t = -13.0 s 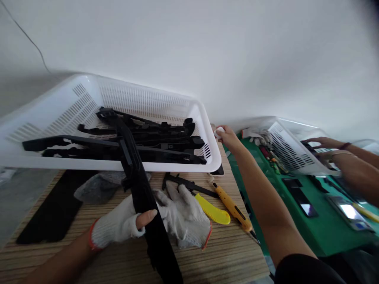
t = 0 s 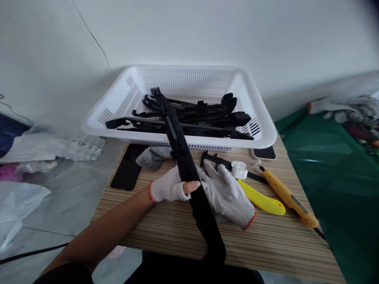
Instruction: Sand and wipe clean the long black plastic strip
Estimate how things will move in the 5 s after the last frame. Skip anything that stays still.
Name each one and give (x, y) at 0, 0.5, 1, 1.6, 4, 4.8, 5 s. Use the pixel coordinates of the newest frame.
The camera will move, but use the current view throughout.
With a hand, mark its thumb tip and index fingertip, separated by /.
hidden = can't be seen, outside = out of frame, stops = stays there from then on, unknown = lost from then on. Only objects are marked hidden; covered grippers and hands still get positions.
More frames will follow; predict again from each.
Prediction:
long black plastic strip: (187, 167) (185, 166) (184, 165) (183, 162) (177, 157) stops
smartphone in a pale case: (264, 151) (264, 151) (264, 151) (264, 151) (263, 134) (263, 136) (269, 133)
left hand: (202, 186)/(194, 188) (203, 186)/(195, 188) (200, 181)/(191, 186) (198, 179)/(189, 182) (194, 176)/(188, 184) stops

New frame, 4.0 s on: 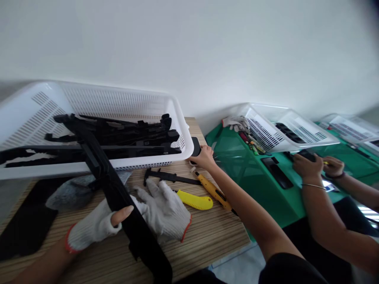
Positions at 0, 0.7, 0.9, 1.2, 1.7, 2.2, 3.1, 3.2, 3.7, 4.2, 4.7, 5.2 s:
long black plastic strip: (111, 188) (111, 188) (112, 187) (113, 188) (112, 188) (112, 188) (114, 189) (115, 190) (118, 190) stops
right hand: (184, 158)/(197, 146) (189, 162)/(198, 146) (190, 161)/(199, 145) (191, 152)/(203, 144) (199, 149)/(198, 145) (201, 145)/(197, 146) (198, 144)/(199, 145) (198, 144)/(200, 145) (199, 144)/(200, 145) (198, 154)/(198, 144) (200, 146)/(198, 147) (199, 146)/(197, 148)

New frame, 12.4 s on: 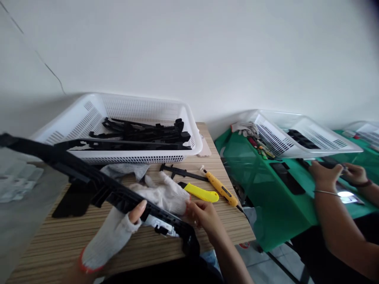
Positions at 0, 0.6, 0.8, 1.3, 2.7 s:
long black plastic strip: (107, 188) (131, 200) (138, 199) (147, 204) (119, 202)
white work glove with orange cuff: (166, 196) (194, 186) (198, 186) (183, 189) (172, 203)
left hand: (144, 205)/(140, 204) (148, 198)/(146, 199) (147, 196)/(148, 201) (154, 209)/(141, 229) (195, 251)/(184, 259)
right hand: (183, 198)/(189, 214) (217, 190)/(215, 199) (209, 201)/(211, 209) (195, 212)/(178, 215) unknown

